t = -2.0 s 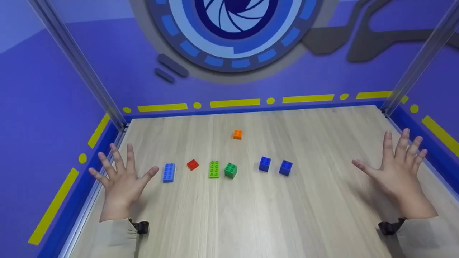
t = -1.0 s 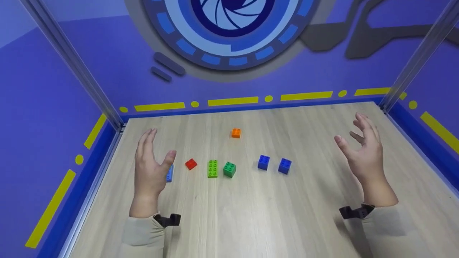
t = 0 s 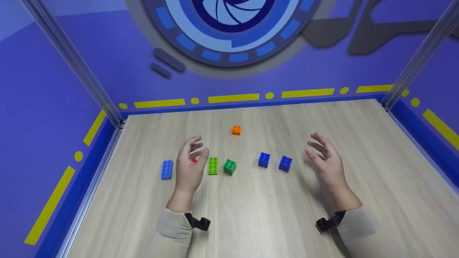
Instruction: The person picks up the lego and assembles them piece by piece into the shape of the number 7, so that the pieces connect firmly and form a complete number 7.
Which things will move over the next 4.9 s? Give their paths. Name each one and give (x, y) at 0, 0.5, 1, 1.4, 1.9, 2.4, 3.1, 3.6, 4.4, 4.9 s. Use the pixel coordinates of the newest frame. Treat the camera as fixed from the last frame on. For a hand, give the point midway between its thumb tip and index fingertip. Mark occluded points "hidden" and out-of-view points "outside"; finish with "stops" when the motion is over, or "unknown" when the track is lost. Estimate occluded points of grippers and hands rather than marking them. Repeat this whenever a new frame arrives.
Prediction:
dark green square lego brick: (229, 166) (229, 166) (229, 166) (230, 165) (233, 167) (240, 168) (252, 179) (258, 187) (261, 189) (261, 190)
dark blue square lego brick: (285, 163) (285, 163) (285, 163) (285, 163) (281, 168) (269, 181) (261, 191) (260, 198) stops
left hand: (208, 146) (225, 156) (233, 163) (234, 165) (237, 167) (243, 168) (257, 180) (261, 188) (265, 189) (266, 191)
right hand: (312, 143) (300, 153) (292, 162) (291, 164) (288, 169) (274, 180) (267, 191) (266, 193) stops

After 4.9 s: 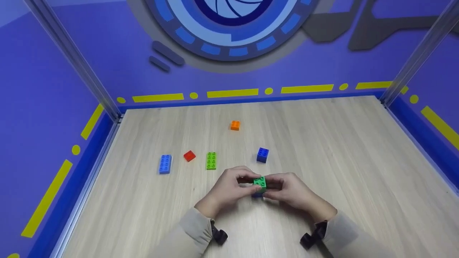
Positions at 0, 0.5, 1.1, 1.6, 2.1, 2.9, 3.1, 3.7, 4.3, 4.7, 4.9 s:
dark blue square lego brick: (263, 155) (263, 155) (263, 155) (263, 155) (262, 155) (265, 155) (267, 155) (266, 166) (261, 177) stops
right hand: (263, 191) (277, 161) (277, 142) (270, 151) (268, 155) (272, 155) (275, 156) (274, 166) (267, 178) stops

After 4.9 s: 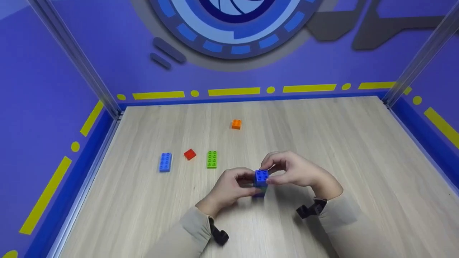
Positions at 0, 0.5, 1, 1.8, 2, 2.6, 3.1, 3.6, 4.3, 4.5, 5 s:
lime green long lego plate: (212, 159) (212, 159) (212, 159) (212, 159) (212, 159) (212, 158) (216, 158) (225, 158) (243, 160) (248, 161) (256, 171)
left hand: (264, 186) (263, 184) (263, 186) (244, 167) (225, 156) (215, 160) (219, 162) (229, 163) (243, 164) (247, 166) (253, 175)

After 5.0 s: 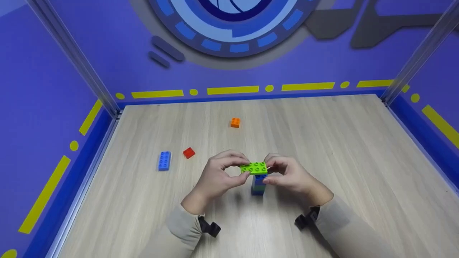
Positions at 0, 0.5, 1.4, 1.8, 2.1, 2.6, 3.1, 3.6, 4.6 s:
left hand: (252, 173) (254, 176) (254, 177) (254, 177) (254, 177) (254, 177) (218, 147) (190, 150) (195, 155)

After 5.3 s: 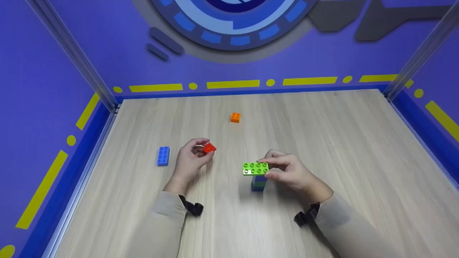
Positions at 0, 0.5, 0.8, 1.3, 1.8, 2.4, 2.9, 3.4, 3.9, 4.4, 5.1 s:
lime green long lego plate: (255, 168) (256, 168) (256, 168) (255, 167) (255, 165) (254, 164) (255, 164) (250, 164) (244, 162) stops
red square lego piece: (209, 148) (208, 149) (210, 148) (224, 152) (233, 161) (236, 166) (236, 166) (231, 167) (230, 170) (227, 172) (224, 173)
left hand: (214, 150) (215, 151) (218, 151) (232, 156) (240, 168) (245, 174) (248, 174) (243, 176) (240, 182) (238, 184) (234, 187)
right hand: (263, 172) (263, 172) (263, 171) (264, 172) (263, 172) (263, 172) (263, 172) (259, 174) (236, 140) (218, 125) (181, 150)

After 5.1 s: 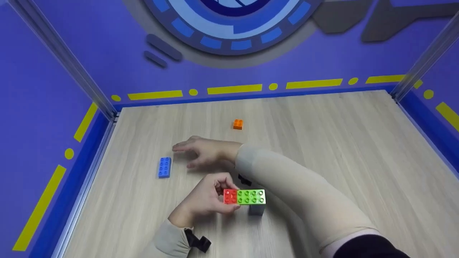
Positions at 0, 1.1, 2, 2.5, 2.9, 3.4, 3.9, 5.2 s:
red square lego piece: (230, 196) (231, 196) (230, 189) (229, 185) (230, 185) (232, 184) (232, 188) hidden
light blue long lego brick: (164, 167) (175, 170) (201, 151) (227, 151) (242, 167) (245, 171) (239, 180) (239, 184)
left hand: (239, 202) (240, 201) (240, 195) (240, 191) (241, 189) (241, 191) (244, 188) (242, 192)
right hand: (183, 161) (185, 168) (212, 152) (240, 153) (255, 168) (258, 175) (251, 182) (248, 186)

